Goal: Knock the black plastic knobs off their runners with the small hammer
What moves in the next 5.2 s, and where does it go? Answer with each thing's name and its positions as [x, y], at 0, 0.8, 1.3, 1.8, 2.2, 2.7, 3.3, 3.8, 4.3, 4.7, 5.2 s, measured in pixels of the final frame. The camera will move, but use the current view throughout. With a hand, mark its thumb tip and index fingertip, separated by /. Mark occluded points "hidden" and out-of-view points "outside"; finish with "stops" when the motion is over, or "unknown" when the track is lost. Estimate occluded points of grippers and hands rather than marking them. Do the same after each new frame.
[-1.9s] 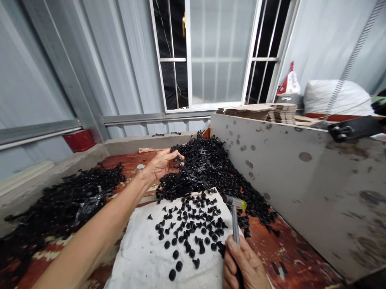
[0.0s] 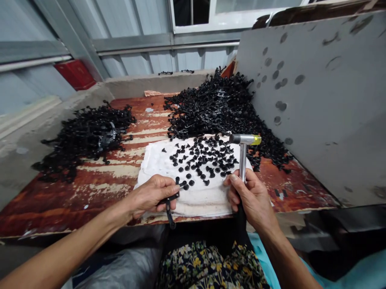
small hammer with yellow tip: [242, 180] [241, 179] [233, 179] [203, 188] [208, 187] [199, 187] [223, 197] [221, 195] [216, 192] [228, 191] [227, 191]
black hinged plastic runner: [171, 198] [170, 200] [169, 199] [168, 197] [167, 197] [167, 198] [169, 201] [195, 210] [182, 194] [178, 184] [179, 184]
left hand: [189, 186]/[174, 199] [189, 186]/[175, 200] [189, 190]/[169, 196] [189, 192]/[170, 200] [187, 190]/[170, 200] [187, 190]/[169, 201] [187, 196]/[172, 204] [191, 206]/[184, 200] [190, 184]/[179, 187] [181, 176]/[176, 180] [182, 178]/[177, 181]
right hand: [231, 173]/[234, 179] [229, 174]/[233, 179] [231, 177]/[221, 173] [230, 210]/[206, 185] [232, 211]/[207, 184] [227, 212]/[201, 186] [221, 204]/[209, 181] [207, 197]/[214, 206] [203, 187]/[205, 196] [217, 188]/[218, 197] [216, 188]/[217, 197]

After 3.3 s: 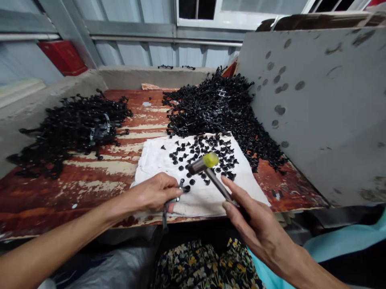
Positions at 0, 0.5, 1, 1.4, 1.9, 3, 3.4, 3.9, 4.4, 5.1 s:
small hammer with yellow tip: [228, 197] [226, 195] [220, 192] [231, 191] [231, 191] [227, 187] [212, 185] [212, 186] [237, 192] [237, 190]
black hinged plastic runner: [171, 201] [199, 210] [186, 193] [180, 183] [180, 182] [180, 182] [180, 181] [181, 180] [176, 188] [183, 193]
left hand: [190, 195]/[173, 204] [196, 206]/[187, 200] [197, 184]/[181, 185] [183, 175]/[178, 179] [183, 176]/[178, 179] [182, 175]/[180, 178] [183, 176]/[180, 178] [184, 176]/[179, 178] [188, 177]/[178, 179] [195, 179]/[184, 185]
right hand: [226, 204]/[215, 180] [213, 197]/[218, 206] [208, 186]/[208, 196] [221, 188]/[220, 197] [221, 188]/[220, 197] [237, 203]/[224, 177] [237, 207]/[216, 182] [237, 209]/[219, 181] [240, 201]/[230, 175] [239, 194]/[230, 176]

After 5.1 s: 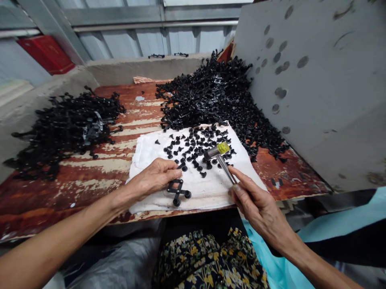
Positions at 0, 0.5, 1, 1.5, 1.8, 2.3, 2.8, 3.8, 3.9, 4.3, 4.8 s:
small hammer with yellow tip: [233, 181] [233, 182] [232, 182] [232, 181] [233, 182] [231, 182] [207, 168] [214, 175] [222, 176] [224, 178] [223, 181]
black hinged plastic runner: [176, 188] [176, 188] [176, 187] [175, 187] [176, 188] [175, 188] [175, 185] [176, 186] [178, 193] [187, 190] [166, 180]
left hand: [187, 173]/[178, 180] [186, 173]/[178, 181] [184, 174]/[176, 182] [185, 173]/[176, 181] [185, 173]/[177, 181] [182, 174]/[173, 181] [181, 173]/[173, 179] [182, 173]/[173, 181] [188, 180]/[179, 188] [178, 177]/[175, 175] [181, 171]/[168, 178]
right hand: [234, 186]/[226, 168] [234, 186]/[226, 168] [234, 187]/[225, 169] [234, 186]/[225, 168] [234, 186]/[226, 168] [233, 188]/[222, 170] [225, 187]/[204, 165] [223, 185]/[206, 161] [214, 179]/[206, 164] [209, 176]/[213, 182] [209, 177]/[210, 183]

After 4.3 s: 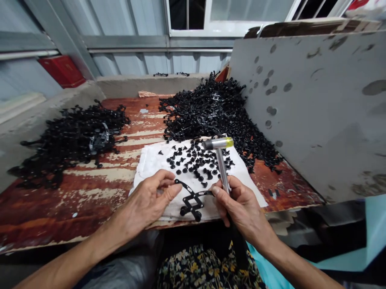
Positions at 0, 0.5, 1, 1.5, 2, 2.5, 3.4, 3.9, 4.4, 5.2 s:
small hammer with yellow tip: [226, 188] [226, 190] [233, 185] [233, 185] [233, 185] [209, 179] [199, 170] [210, 174] [256, 169] [259, 168]
black hinged plastic runner: [192, 198] [172, 189] [174, 181] [175, 181] [174, 182] [173, 182] [172, 183] [173, 180] hidden hidden
left hand: [184, 186]/[179, 184] [187, 180]/[174, 187] [181, 176]/[169, 185] [181, 175]/[169, 187] [178, 176]/[167, 187] [178, 176]/[166, 183] [177, 177]/[166, 183] [176, 175]/[167, 183] [150, 108]/[148, 109] [205, 94]/[197, 93]
right hand: [213, 186]/[216, 192] [213, 187]/[213, 193] [224, 183]/[225, 194] [223, 184]/[225, 194] [223, 184]/[225, 194] [215, 188]/[200, 169] [216, 188]/[198, 164] [216, 185]/[202, 166] [253, 162]/[251, 163] [259, 163]/[252, 162]

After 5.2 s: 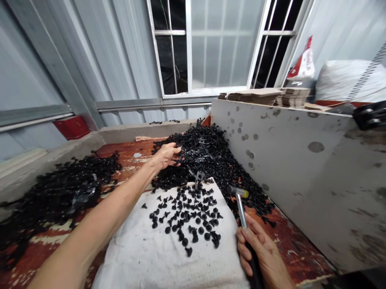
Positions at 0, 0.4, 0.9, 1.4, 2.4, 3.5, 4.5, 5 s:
small hammer with yellow tip: [244, 227] [246, 228] [253, 232] [269, 242] [264, 250] [268, 253] [256, 251] [257, 248]
black hinged plastic runner: [182, 154] [184, 159] [211, 191] [233, 216] [240, 240] [245, 262] [178, 271] [172, 256]
left hand: [185, 149]/[179, 148] [188, 153]/[184, 154] [218, 187]/[212, 188] [241, 196]/[230, 211] [232, 244]/[234, 250] [267, 259]/[255, 271] [193, 255]/[184, 273] [188, 246]/[180, 259]
right hand: [240, 223]/[239, 216] [242, 224]/[241, 219] [254, 222]/[248, 223] [260, 230]/[262, 228] [252, 235]/[252, 232] [255, 236]/[248, 235] [242, 238]/[242, 236] [244, 237]/[244, 235]

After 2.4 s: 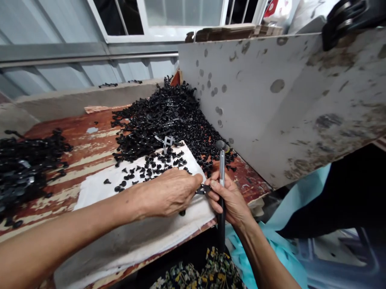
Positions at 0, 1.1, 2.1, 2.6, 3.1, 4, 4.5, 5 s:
black hinged plastic runner: [203, 189] [206, 205] [144, 229] [132, 220] [135, 218] [126, 223] [121, 216] [129, 210]
left hand: [195, 193]/[198, 198] [222, 198]/[214, 209] [155, 213]/[152, 228] [146, 208]/[144, 219] [148, 207]/[141, 219] [143, 214]/[133, 225] [137, 207]/[130, 217] [144, 203]/[142, 208]
right hand: [212, 182]/[214, 180] [214, 183]/[211, 183] [204, 187]/[206, 185] stops

